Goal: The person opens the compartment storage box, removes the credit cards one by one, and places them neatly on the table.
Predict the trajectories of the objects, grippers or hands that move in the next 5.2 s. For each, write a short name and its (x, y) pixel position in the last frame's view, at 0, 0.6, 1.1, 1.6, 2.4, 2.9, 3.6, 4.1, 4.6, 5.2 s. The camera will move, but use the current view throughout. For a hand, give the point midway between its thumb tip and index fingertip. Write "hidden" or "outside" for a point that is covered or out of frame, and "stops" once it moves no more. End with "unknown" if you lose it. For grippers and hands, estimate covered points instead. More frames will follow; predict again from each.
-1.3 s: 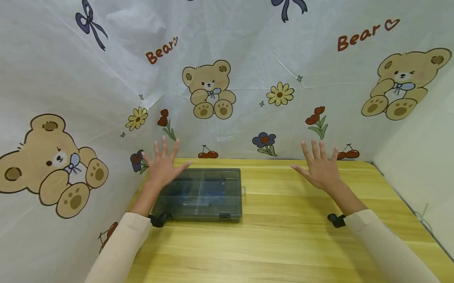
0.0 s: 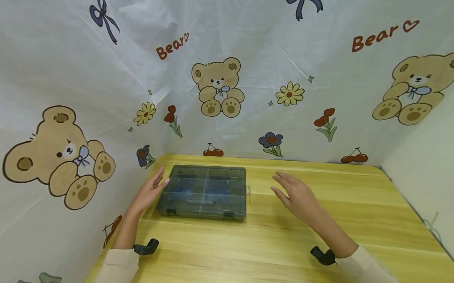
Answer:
left hand: (167, 172) (168, 178) stops
right hand: (276, 184) (248, 210) (238, 213) (235, 216) (235, 217) (234, 225) (233, 224) (230, 219) (206, 218) (182, 214)

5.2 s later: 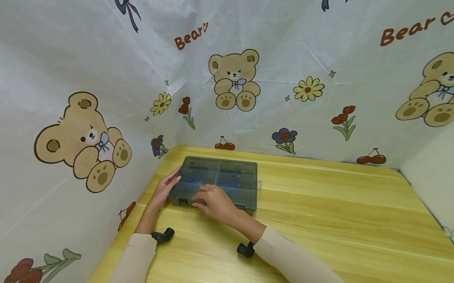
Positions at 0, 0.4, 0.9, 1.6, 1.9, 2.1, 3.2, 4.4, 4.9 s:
left hand: (182, 172) (181, 172) (182, 172) (182, 171) (182, 172) (182, 171) (182, 172) (179, 178) (177, 183)
right hand: (194, 205) (189, 205) (187, 203) (186, 202) (186, 201) (185, 201) (187, 208) (235, 203) (256, 201)

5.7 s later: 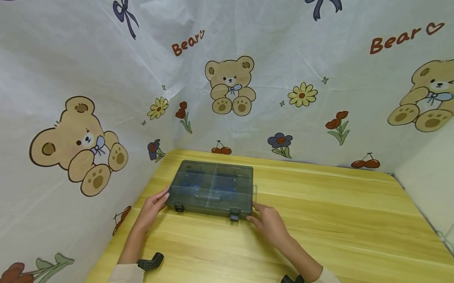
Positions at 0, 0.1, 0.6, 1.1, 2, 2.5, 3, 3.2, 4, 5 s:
translucent gray compartment storage box: (212, 189) (212, 190) (212, 190) (211, 190) (210, 191) (210, 193) (211, 196) (212, 197) stops
left hand: (172, 191) (172, 190) (170, 189) (165, 186) (167, 186) (167, 178) (170, 169) (171, 167) (174, 157) (181, 154)
right hand: (253, 211) (253, 211) (253, 209) (254, 204) (253, 195) (254, 187) (257, 178) (258, 176) (264, 160) (262, 162)

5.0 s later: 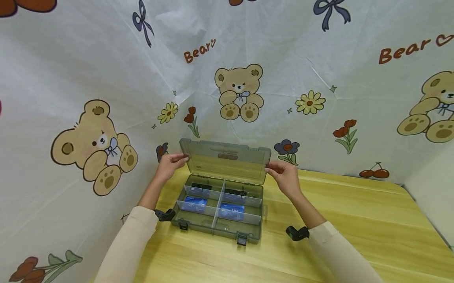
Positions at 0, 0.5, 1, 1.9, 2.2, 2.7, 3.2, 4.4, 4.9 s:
left hand: (189, 157) (191, 159) (193, 162) (195, 165) (196, 168) (196, 172) (196, 174) (182, 180) (181, 190)
right hand: (269, 168) (268, 170) (267, 174) (268, 175) (269, 177) (268, 182) stops

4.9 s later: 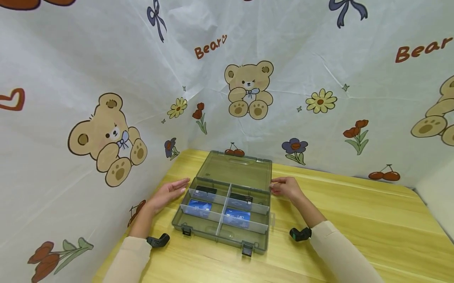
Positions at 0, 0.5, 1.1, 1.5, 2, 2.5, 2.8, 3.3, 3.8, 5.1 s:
right hand: (274, 184) (276, 183) (276, 182) (269, 185) (262, 189) (259, 190) (258, 190) (256, 190) (254, 190) (249, 192)

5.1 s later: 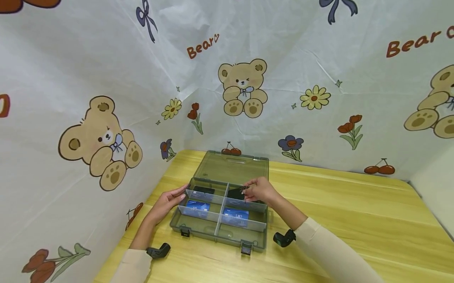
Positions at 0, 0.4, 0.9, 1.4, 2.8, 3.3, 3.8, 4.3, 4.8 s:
black credit card: (237, 193) (239, 193) (240, 192) (241, 191) (263, 184) (273, 180) (283, 175) (289, 175) (294, 178)
right hand: (246, 190) (249, 189) (251, 188) (253, 187) (278, 183) (289, 179) (299, 175) (305, 175) (310, 178)

